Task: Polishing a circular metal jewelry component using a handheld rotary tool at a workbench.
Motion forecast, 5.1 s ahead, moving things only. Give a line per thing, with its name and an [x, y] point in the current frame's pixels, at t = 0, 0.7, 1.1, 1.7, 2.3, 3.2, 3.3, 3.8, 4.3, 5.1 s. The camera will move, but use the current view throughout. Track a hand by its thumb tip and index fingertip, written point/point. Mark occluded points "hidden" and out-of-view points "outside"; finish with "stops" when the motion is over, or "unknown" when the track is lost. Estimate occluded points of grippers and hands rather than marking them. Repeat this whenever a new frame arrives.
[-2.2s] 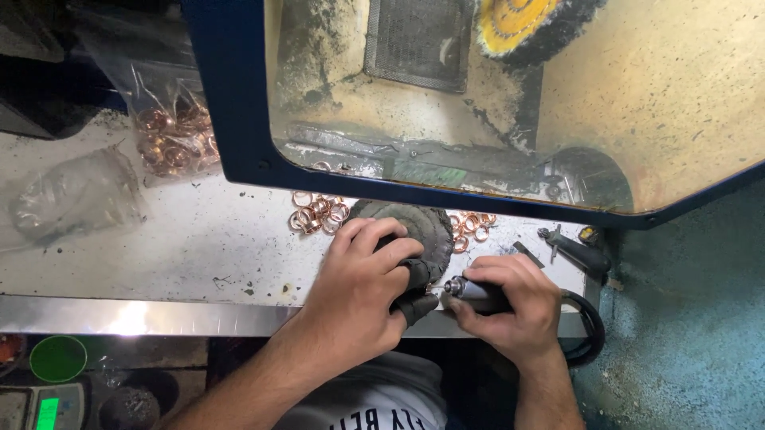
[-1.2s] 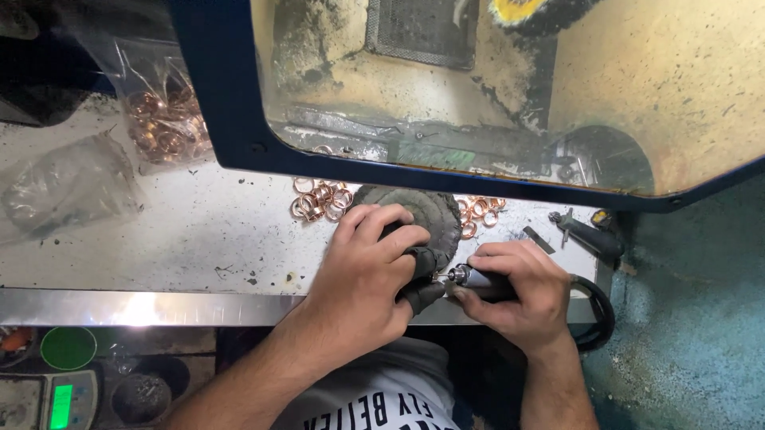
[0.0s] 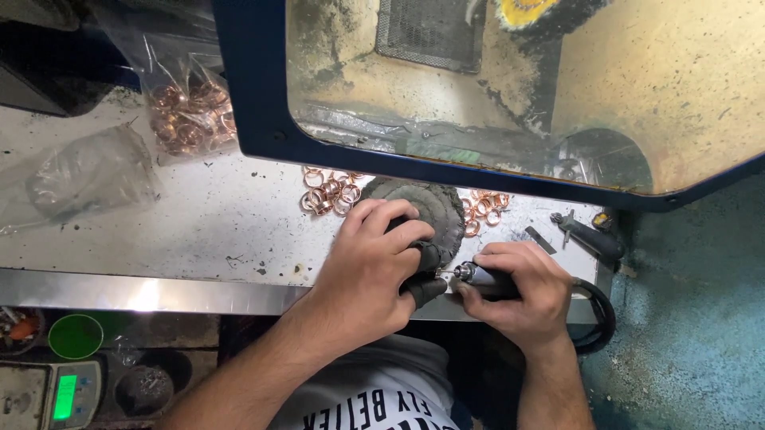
handheld rotary tool: [490, 278] [542, 265] [541, 264] [542, 261] [570, 255] [568, 248] [571, 251] [559, 186] [558, 221] [478, 254]
left hand: [408, 284]/[409, 276] [450, 288]/[409, 271] [372, 245]/[339, 207] [308, 265]/[292, 218] [334, 321]/[327, 291] [297, 259]/[279, 224] [269, 277]/[285, 235] [289, 285]/[316, 249] [300, 289]/[324, 256] [413, 324]/[398, 258]
right hand: [459, 278]/[481, 258] [514, 256]/[546, 249] [512, 252]/[543, 245] [519, 251]/[547, 240] [545, 241]/[577, 239] [543, 240]/[572, 232] [538, 237]/[579, 230] [531, 184]/[536, 150] [534, 216]/[554, 225] [438, 265]/[457, 223]

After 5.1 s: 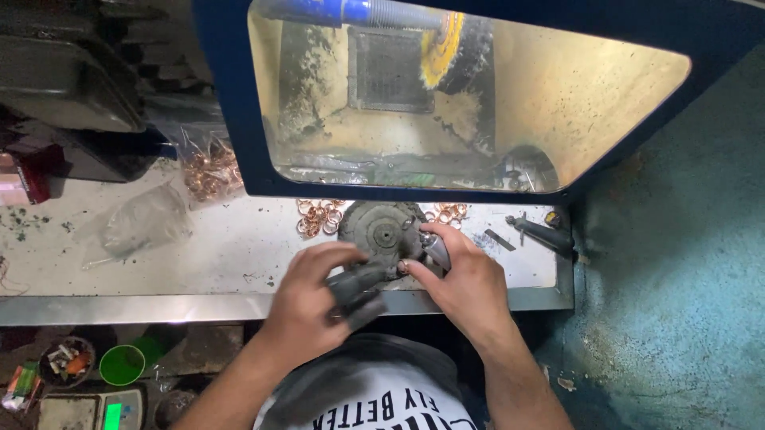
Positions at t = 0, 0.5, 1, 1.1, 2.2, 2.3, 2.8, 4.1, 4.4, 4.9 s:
handheld rotary tool: [438, 252] [460, 254] [449, 250] [450, 251] [449, 246] [450, 247] [466, 248] [466, 267] [455, 274] [446, 273]
left hand: [382, 308]/[364, 258] [378, 276]/[386, 270] [386, 277]/[386, 267] [388, 279]/[385, 269] [389, 278]/[379, 274] [387, 279]/[380, 274] [388, 282]/[384, 272] [391, 280]/[387, 272] [374, 280]/[381, 275] [369, 281]/[383, 272]
right hand: [405, 264]/[419, 230] [425, 265]/[449, 225] [411, 268]/[434, 225] [408, 270]/[434, 222] [402, 271]/[440, 210] [402, 273]/[448, 216] [435, 241]/[464, 227] [437, 270]/[460, 256] [423, 278]/[446, 261] [420, 272]/[436, 257]

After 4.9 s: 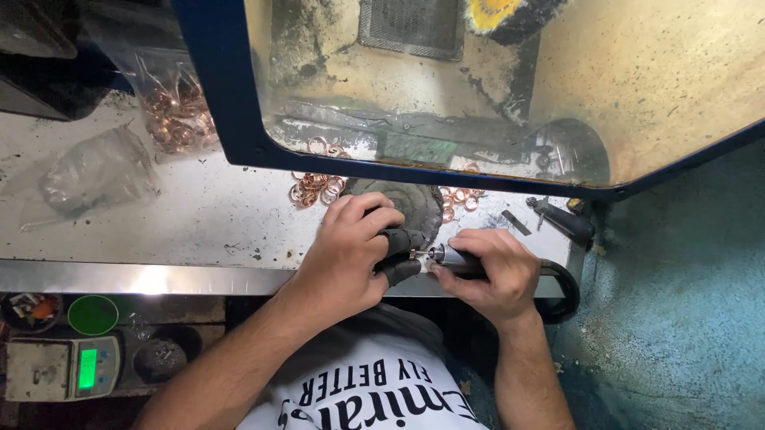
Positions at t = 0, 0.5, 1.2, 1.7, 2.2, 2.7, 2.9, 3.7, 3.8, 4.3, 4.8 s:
left hand: [373, 261]/[390, 253] [379, 261]/[392, 252] [404, 270]/[381, 260] [408, 267]/[382, 265] [386, 258]/[390, 252] [382, 259]/[388, 254] [378, 263]/[387, 254] [375, 265]/[387, 254] stops

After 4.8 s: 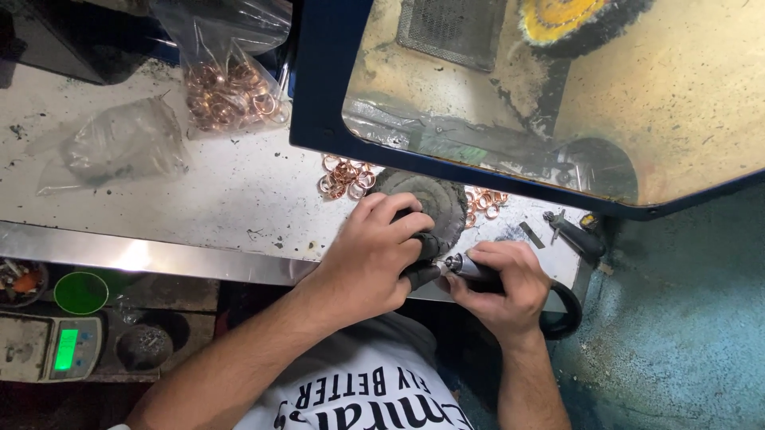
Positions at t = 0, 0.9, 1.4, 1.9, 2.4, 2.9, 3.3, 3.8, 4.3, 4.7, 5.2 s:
handheld rotary tool: [477, 272] [484, 273] [519, 264] [520, 263] [521, 264] [551, 225] [534, 205] [468, 241] [495, 242] stops
copper ring: [436, 263] [436, 263] [437, 257] [396, 224] hidden hidden hidden hidden hidden hidden hidden
left hand: [394, 264]/[409, 259] [396, 264]/[412, 259] [398, 261]/[412, 251] [389, 243]/[384, 206] [364, 207]/[319, 172] [404, 293]/[403, 248] [409, 290]/[402, 258] [404, 279]/[393, 271] [414, 262]/[416, 255] stops
right hand: [444, 268]/[471, 255] [452, 265]/[481, 260] [488, 252]/[527, 253] [495, 256]/[528, 252] [497, 255]/[528, 251] [522, 217]/[551, 217] [518, 204]/[527, 179] [441, 256]/[450, 217] [446, 261]/[482, 215] [445, 262]/[485, 222] [443, 262]/[485, 224]

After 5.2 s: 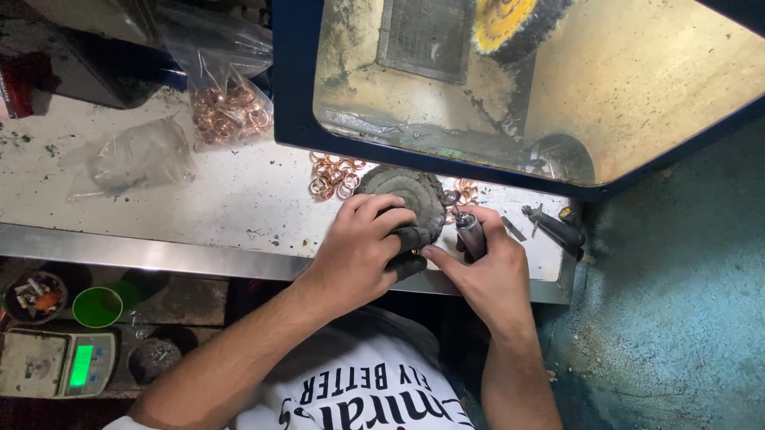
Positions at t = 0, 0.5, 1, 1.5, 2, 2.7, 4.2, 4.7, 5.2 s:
handheld rotary tool: [472, 236] [473, 237] [483, 206] [473, 202] [484, 248] [464, 256] stops
left hand: [397, 252]/[400, 246] [407, 251]/[396, 246] [420, 257]/[406, 242] [419, 258]/[406, 244] [415, 255]/[404, 244] [384, 255]/[398, 248] stops
right hand: [424, 253]/[461, 216] [423, 254]/[466, 212] [467, 206]/[488, 193] [462, 199]/[484, 188] [465, 245]/[487, 234] [436, 257]/[457, 241] stops

